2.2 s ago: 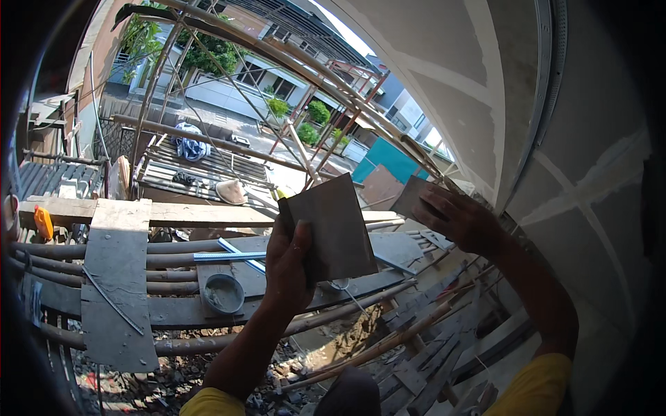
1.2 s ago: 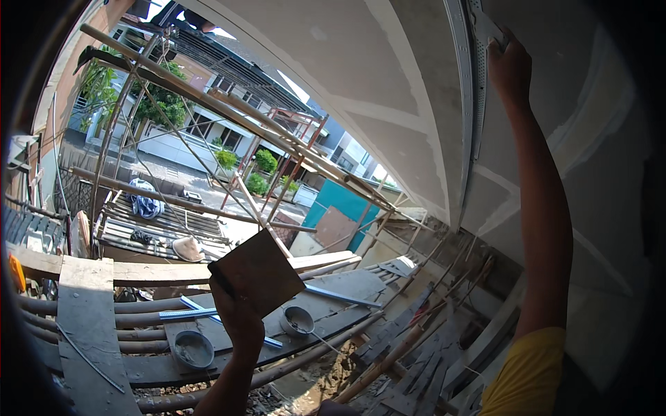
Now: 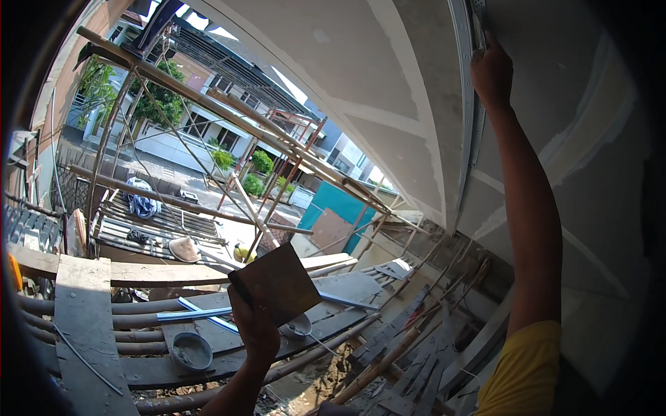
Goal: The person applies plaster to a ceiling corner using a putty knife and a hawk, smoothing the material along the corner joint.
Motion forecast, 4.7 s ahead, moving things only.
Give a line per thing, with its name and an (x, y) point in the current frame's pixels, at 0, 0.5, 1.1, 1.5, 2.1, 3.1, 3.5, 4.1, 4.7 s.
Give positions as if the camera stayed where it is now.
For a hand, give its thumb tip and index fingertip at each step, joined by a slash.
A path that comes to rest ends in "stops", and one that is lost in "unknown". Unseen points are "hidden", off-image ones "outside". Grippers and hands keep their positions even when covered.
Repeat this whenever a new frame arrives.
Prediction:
wide square metal scraper with black grip (hawk): (278, 286) (292, 292) (296, 294) (298, 292) (302, 297) (302, 297) (303, 297) (309, 301) (318, 304)
narrow metal putty knife: (481, 31) (471, 20) (489, 61) (484, 51) (474, 45) (475, 56) (479, 56) (474, 59) (471, 13)
left hand: (255, 286)/(251, 278) (272, 292)/(266, 284) (278, 293)/(272, 286) (277, 292)/(273, 284) (284, 296)/(278, 287) (285, 296)/(278, 288) (286, 297)/(279, 288) (292, 300)/(286, 291) (300, 303)/(295, 295)
right hand: (477, 47)/(482, 31) (468, 31)/(471, 16) (490, 70)/(491, 57) (484, 63)/(484, 50) (467, 58)/(474, 39) (468, 69)/(475, 53) (475, 68)/(480, 51) (472, 74)/(473, 54) (464, 26)/(471, 12)

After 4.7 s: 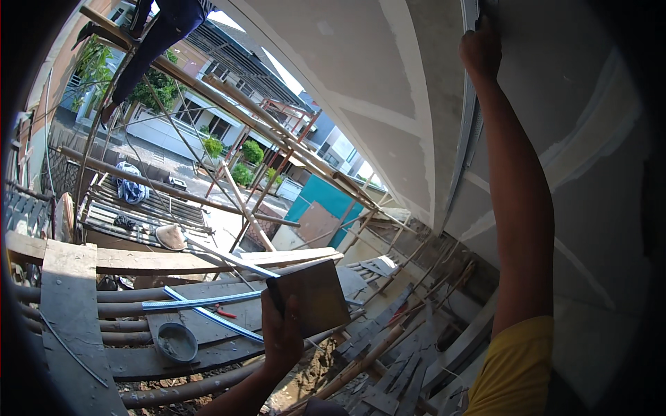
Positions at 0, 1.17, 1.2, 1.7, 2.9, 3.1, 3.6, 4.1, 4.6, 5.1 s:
wide square metal scraper with black grip (hawk): (310, 298) (294, 288) (293, 287) (249, 272) (160, 354) (164, 357) (167, 355) (167, 351) (181, 342) (230, 306)
narrow metal putty knife: (481, 19) (330, 246) (320, 274) (340, 277) (180, 349) (178, 352) (176, 346) (180, 348) (214, 319) (261, 320)
left hand: (292, 297)/(286, 288) (273, 287)/(282, 280) (275, 286)/(284, 277) (228, 263)/(231, 260) (150, 356)/(158, 358) (153, 357)/(161, 358) (156, 355)/(164, 355) (157, 352)/(165, 352) (166, 339)/(174, 342) (218, 303)/(223, 304)
right hand: (472, 31)/(480, 18) (347, 271)/(327, 258) (345, 286)/(327, 275) (354, 293)/(341, 276) (187, 351)/(185, 352) (184, 355)/(180, 354) (182, 356)/(184, 358) (184, 355)/(188, 357) (223, 327)/(219, 322) (277, 325)/(262, 317)

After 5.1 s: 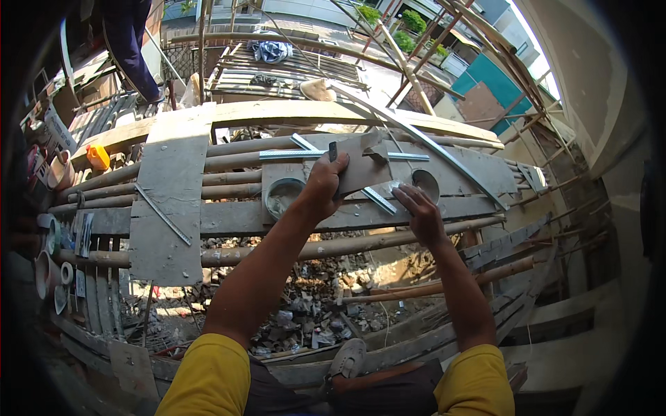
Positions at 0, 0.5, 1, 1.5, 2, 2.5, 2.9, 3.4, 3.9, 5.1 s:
wide square metal scraper with black grip (hawk): (360, 162) (378, 174) (349, 131) (352, 120) (354, 123) (365, 128) (372, 130) (412, 125) (387, 104) (363, 96)
narrow metal putty knife: (398, 191) (418, 187) hidden hidden hidden hidden hidden (442, 82) (501, 91) hidden
left hand: (344, 155)/(351, 158) (370, 154)/(374, 154) (328, 116)/(340, 112) (329, 108)/(339, 102) (331, 109)/(341, 104) (342, 116)/(351, 110) (351, 114)/(361, 108) (383, 106)/(413, 96) (343, 81)/(354, 64) (321, 80)/(330, 64)
right hand: (416, 204)/(400, 187) (436, 208)/(422, 197) unknown

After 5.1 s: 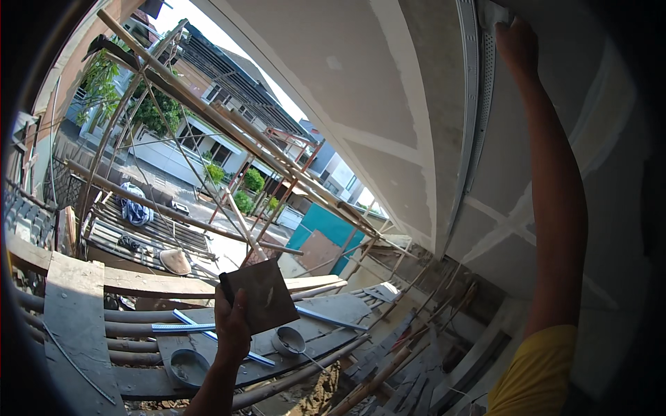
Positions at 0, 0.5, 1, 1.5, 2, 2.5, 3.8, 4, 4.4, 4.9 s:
wide square metal scraper with black grip (hawk): (261, 297) (262, 301) (273, 303) (277, 300) (270, 298) (264, 299) (266, 305) (274, 306) (283, 306) (281, 304)
narrow metal putty knife: (494, 15) (475, 8) (445, 79) (343, 255) (342, 282) (503, 28) outside (474, 16) (309, 305) (304, 293)
left hand: (241, 291)/(240, 280) (242, 294)/(242, 283) (254, 294)/(257, 283) (255, 292)/(258, 278) (250, 292)/(249, 281) (243, 292)/(243, 283) (247, 296)/(247, 288) (255, 298)/(253, 288) (264, 300)/(274, 286) (270, 302)/(265, 292)
right hand: (499, 20)/(510, 24) (478, 23)/(480, 16) (450, 100)/(442, 66) (361, 275)/(347, 263) (358, 293)/(346, 285) (509, 36)/(512, 32) (475, 4)/outside (472, 32)/(472, 16) (336, 323)/(316, 311) (327, 312)/(311, 299)

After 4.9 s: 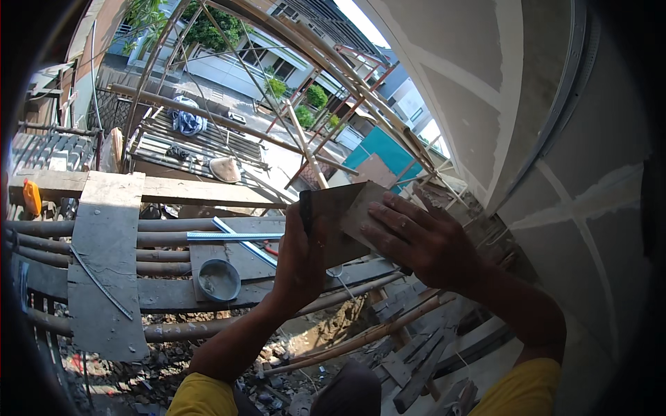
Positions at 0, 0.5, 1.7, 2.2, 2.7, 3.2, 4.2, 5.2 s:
wide square metal scraper with black grip (hawk): (335, 224) (332, 223) (324, 217) (305, 206) (307, 207) (310, 210) (317, 213) (321, 215)
narrow metal putty knife: (367, 214) (394, 256) (383, 226) hidden hidden hidden hidden hidden
left hand: (324, 219)/(318, 205) (312, 218)/(309, 205) (303, 212)/(300, 201) (279, 202)/(274, 189) (281, 202)/(278, 189) (284, 207)/(277, 192) (290, 209)/(288, 195) (297, 211)/(289, 194)
right hand: (390, 245)/(374, 224) (407, 267)/(392, 261) (398, 245)/(385, 235) unknown

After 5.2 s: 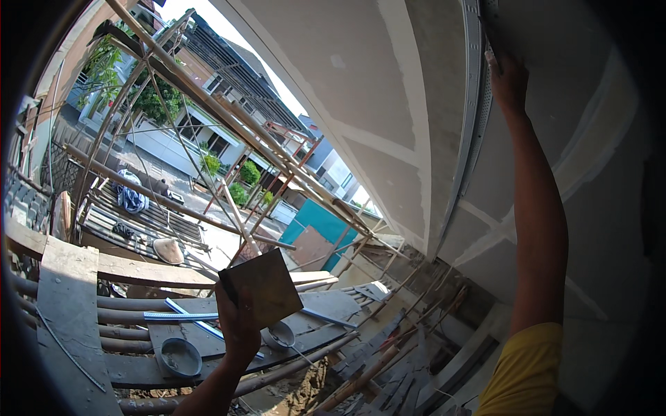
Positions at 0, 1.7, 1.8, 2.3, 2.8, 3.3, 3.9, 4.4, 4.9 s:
narrow metal putty knife: (491, 47) (495, 47) (492, 50) (486, 48) (489, 36) (481, 34) (485, 14) outside (486, 1)
left hand: (246, 288)/(237, 275) (251, 285)/(255, 270) (250, 285)/(254, 269) (249, 284)/(252, 268) (251, 286)/(254, 269) (247, 285)/(249, 268) (245, 282)/(248, 268) (244, 282)/(247, 270) (238, 282)/(240, 266)
right hand: (487, 53)/(494, 50) (496, 59)/(499, 54) (492, 58)/(496, 54) (479, 58)/(483, 51) (486, 46)/(490, 42) (478, 42)/(483, 33) (476, 22)/(483, 19) (475, 5)/(483, 6) (479, 9)/(488, 8)

